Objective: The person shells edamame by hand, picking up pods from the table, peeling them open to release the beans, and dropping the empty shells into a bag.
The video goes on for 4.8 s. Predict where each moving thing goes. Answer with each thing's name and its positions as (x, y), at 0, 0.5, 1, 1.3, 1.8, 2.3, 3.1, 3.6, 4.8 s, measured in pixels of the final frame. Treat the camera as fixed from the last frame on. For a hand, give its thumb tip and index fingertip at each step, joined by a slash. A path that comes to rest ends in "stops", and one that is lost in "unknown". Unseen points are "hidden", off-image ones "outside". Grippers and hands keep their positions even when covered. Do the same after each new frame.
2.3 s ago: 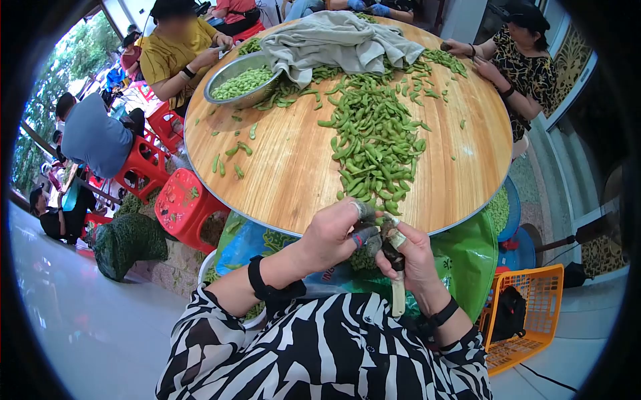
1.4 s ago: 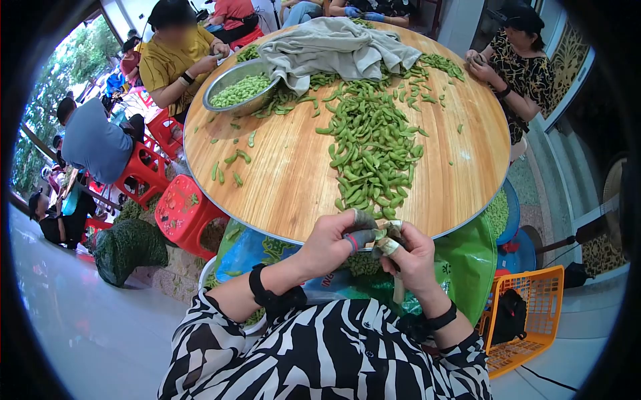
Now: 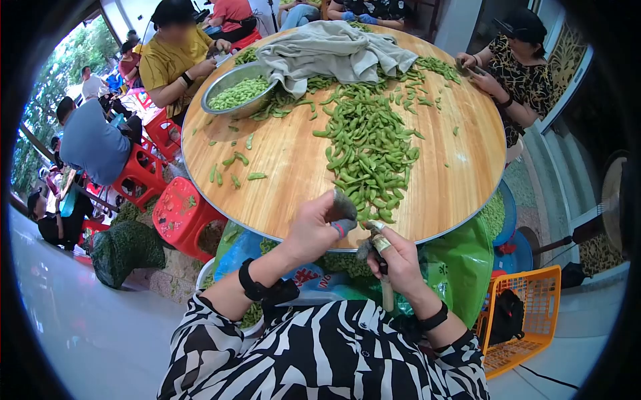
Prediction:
small knife with pale handle: (384, 274) (382, 275) (382, 275) (385, 276) (396, 273) (406, 271) (402, 259) (390, 265) (388, 278)
green edamame pod: hidden (370, 224) (368, 225) (368, 228) (373, 237) (323, 219) (249, 191) stops
handful of edamame pods: hidden hidden hidden hidden hidden hidden hidden (339, 191) (366, 224)
left hand: (350, 223)/(351, 212) (360, 230)/(363, 216) (362, 231)/(361, 217) (359, 235)/(360, 221) (363, 229)/(360, 218) (294, 193)/(304, 179) (336, 211)/(340, 197) (359, 203)/(360, 190) (359, 232)/(363, 221)
right hand: (381, 240)/(365, 226) (380, 242)/(367, 225) (381, 239)/(366, 221) (378, 240)/(364, 221) (377, 250)/(368, 229) (405, 235)/(392, 226) (402, 223)/(389, 210) (391, 225)/(375, 207) (385, 233)/(369, 217)

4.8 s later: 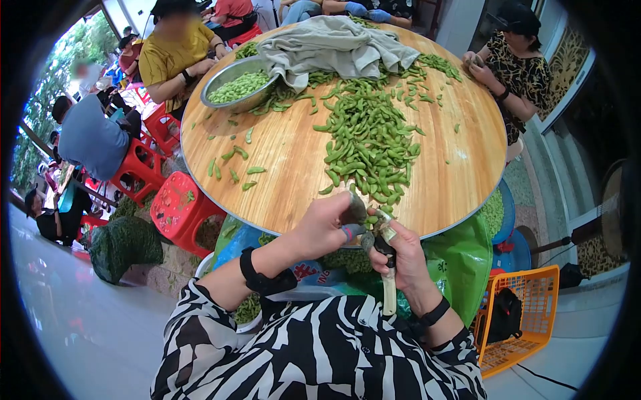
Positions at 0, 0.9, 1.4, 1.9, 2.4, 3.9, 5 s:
left hand: (360, 227)/(364, 216) (364, 230)/(368, 213) (369, 227)/(371, 214) (370, 215)/(371, 205) (371, 224)/(372, 213) (370, 240)/(372, 211) (368, 230)/(367, 205)
right hand: (386, 228)/(370, 213) (388, 232)/(373, 216) (386, 231)/(370, 227) (386, 230)/(372, 222) (385, 229)/(380, 228) (383, 239)/(377, 237) (386, 240)/(373, 219)

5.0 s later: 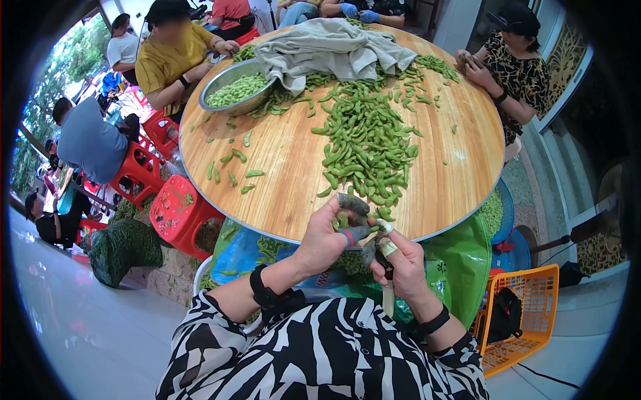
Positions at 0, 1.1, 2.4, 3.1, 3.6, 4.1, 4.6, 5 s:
handful of edamame pods: (357, 224) (361, 221) (351, 224) (328, 206) (259, 186) stops
green edamame pod: hidden hidden hidden hidden hidden (366, 226) (379, 225) (379, 225)
left hand: (366, 232)/(365, 208) (366, 226)/(370, 215) (366, 242)/(366, 227) (335, 216)/(340, 203) (324, 215)/(335, 207) (363, 228)/(363, 217) (374, 232)/(371, 213) (372, 231)/(370, 206)
right hand: (384, 242)/(371, 221) (381, 232)/(371, 215) (382, 245)/(376, 244) (388, 244)/(378, 243) (394, 241)/(377, 243) (388, 243)/(367, 239) (391, 238)/(375, 221) (395, 238)/(378, 218)

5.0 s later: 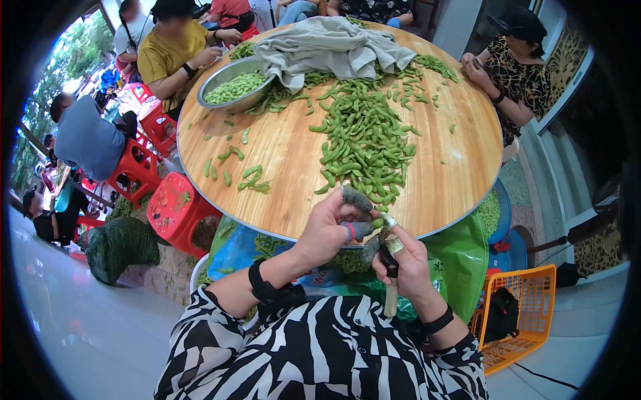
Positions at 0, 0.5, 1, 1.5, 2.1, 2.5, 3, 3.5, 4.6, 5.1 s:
small knife with pale handle: (392, 277) (393, 276) (391, 278) (397, 268) (394, 261) (393, 265) (393, 271) (393, 274) (391, 282) (388, 277)
green edamame pod: (377, 223) (377, 227) (370, 228) (378, 237) (369, 256) (267, 169) stops
green edamame pod: hidden hidden hidden hidden hidden hidden (372, 217) (374, 223) (370, 232) (379, 251)
left hand: (369, 229)/(368, 204) (368, 221)/(365, 201) (357, 237)/(370, 222) (369, 230)/(366, 236) (357, 253)/(352, 257) (329, 204)/(331, 193) (363, 224)/(364, 213) (368, 230)/(373, 218) (363, 238)/(361, 241) (371, 248)/(366, 262)
right hand: (393, 236)/(375, 216) (391, 237)/(375, 219) (384, 238)/(369, 220) (381, 233)/(380, 219) (380, 260)/(382, 248) (380, 260)/(370, 244) (391, 235)/(375, 219) (389, 238)/(374, 216) (379, 251)/(369, 237) (370, 263)/(369, 252)

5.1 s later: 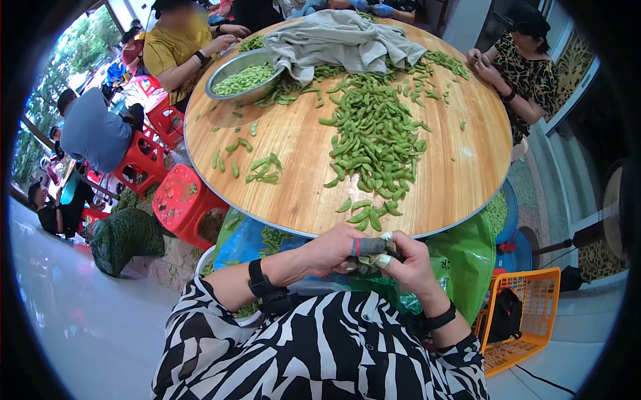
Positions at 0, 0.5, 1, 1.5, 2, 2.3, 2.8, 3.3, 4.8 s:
green edamame pod: (389, 246) (334, 208) (284, 174) (284, 174) (284, 174) (284, 174) (284, 174) (284, 174) hidden
green edamame pod: hidden hidden hidden (381, 220) (379, 221) (378, 235) (386, 241) (381, 226) hidden
left hand: (381, 243)/(375, 258) (300, 197)/(299, 186) (359, 210)/(356, 202) (375, 223)/(373, 203) (372, 221)/(371, 201) (375, 224)/(377, 209) (381, 244)/(388, 229) (375, 232)/(381, 223) (311, 195)/(317, 188)
right hand: (379, 258)/(378, 247) (381, 272)/(380, 261) (396, 243)/(381, 227) (395, 236)/(379, 215) (389, 237)/(379, 214) (384, 247)/(380, 226) (393, 240)/(388, 237) (395, 244)/(383, 221) (402, 251)/(396, 234)

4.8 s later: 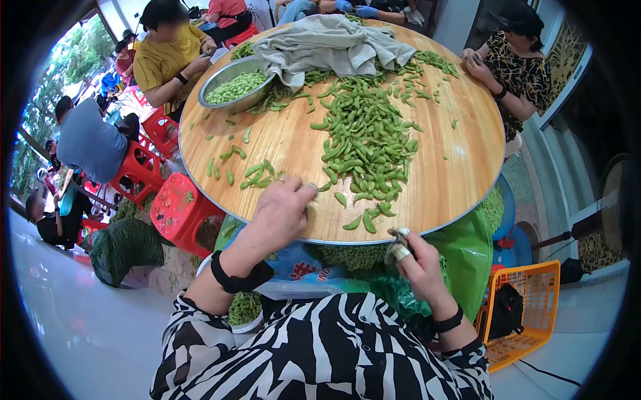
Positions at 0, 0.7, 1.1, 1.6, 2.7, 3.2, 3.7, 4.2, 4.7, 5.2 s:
small knife with pale handle: hidden (406, 273) (406, 275) (405, 273) (415, 251) (415, 251) (413, 256) (394, 271) (389, 273) (395, 272)
green edamame pod: (352, 224) (352, 224) (352, 224) (352, 224) (352, 224) (352, 224) (361, 224) (372, 225) (373, 225) (375, 230)
left hand: (303, 200)/(309, 192) (296, 202)/(307, 192) (281, 188)/(287, 179) (272, 185)/(274, 172) (251, 165)/(250, 154) (285, 186)/(288, 179) (345, 232)/(350, 217) (365, 232)/(367, 213) (367, 231)/(363, 209) (367, 229)/(367, 208)
right hand: (396, 251)/(390, 235) (389, 251)/(387, 247) (391, 247)/(386, 244) (393, 247)/(387, 241) (416, 216)/(407, 213) (416, 218)/(405, 214) (418, 224)/(404, 212) (391, 238)/(376, 222) (385, 237)/(370, 218) (382, 244)/(372, 223)

